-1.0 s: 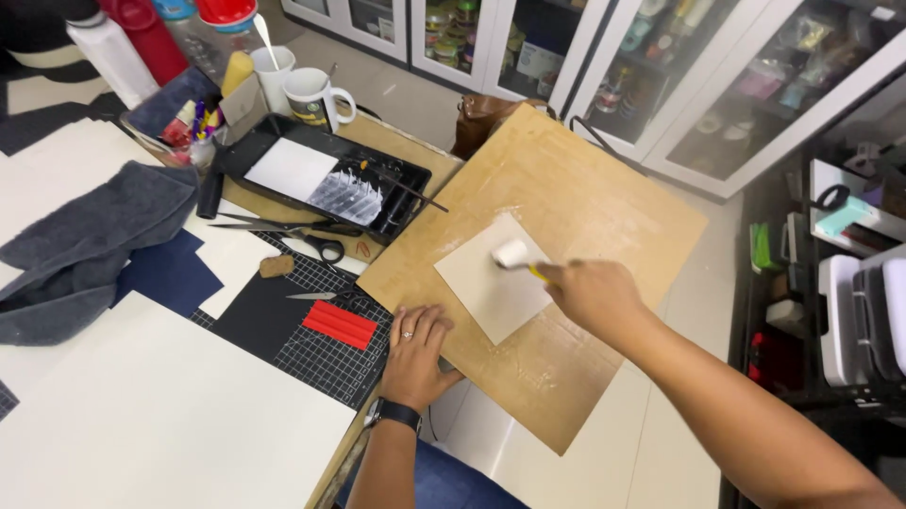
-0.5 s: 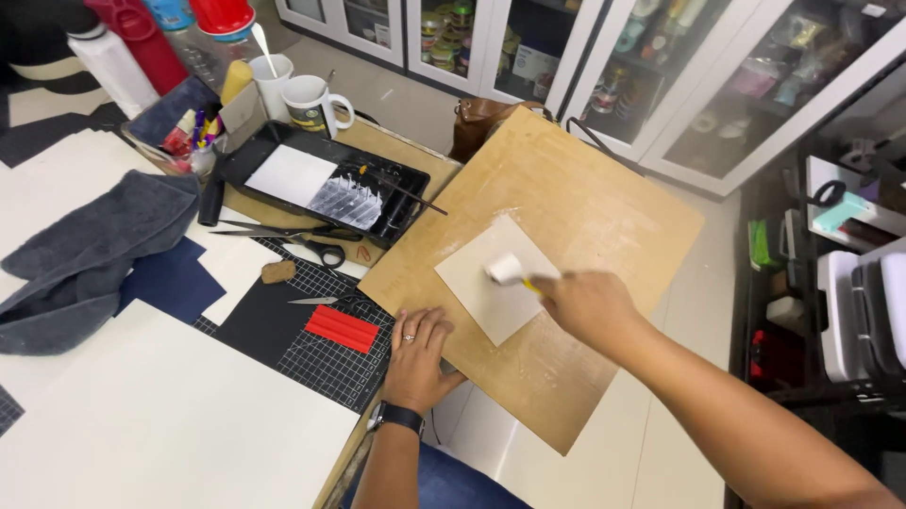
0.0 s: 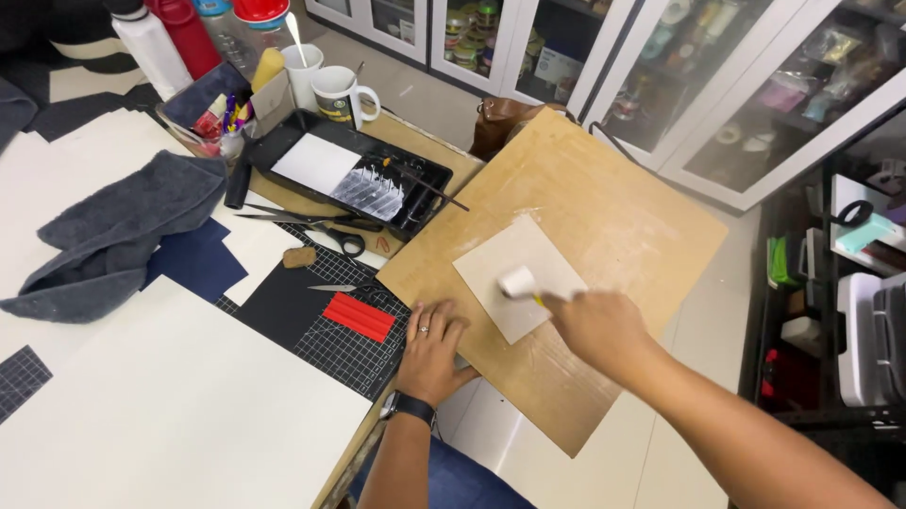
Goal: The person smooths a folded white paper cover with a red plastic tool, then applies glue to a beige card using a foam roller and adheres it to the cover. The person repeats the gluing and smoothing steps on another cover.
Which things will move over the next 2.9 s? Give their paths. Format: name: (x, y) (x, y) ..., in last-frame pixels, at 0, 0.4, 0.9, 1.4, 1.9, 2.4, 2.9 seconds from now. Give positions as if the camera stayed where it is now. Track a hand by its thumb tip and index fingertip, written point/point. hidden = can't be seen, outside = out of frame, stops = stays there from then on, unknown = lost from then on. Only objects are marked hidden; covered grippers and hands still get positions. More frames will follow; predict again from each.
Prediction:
small white foam roller with yellow handle: (527, 290) (497, 263) (488, 272) (484, 276) (481, 276) (543, 302) (534, 314)
right hand: (555, 321)/(548, 307) (521, 293)/(516, 281) (514, 306)/(506, 290) (511, 308)/(503, 295) (509, 312)/(500, 295) (575, 333)/(567, 316) (566, 332)/(567, 331)

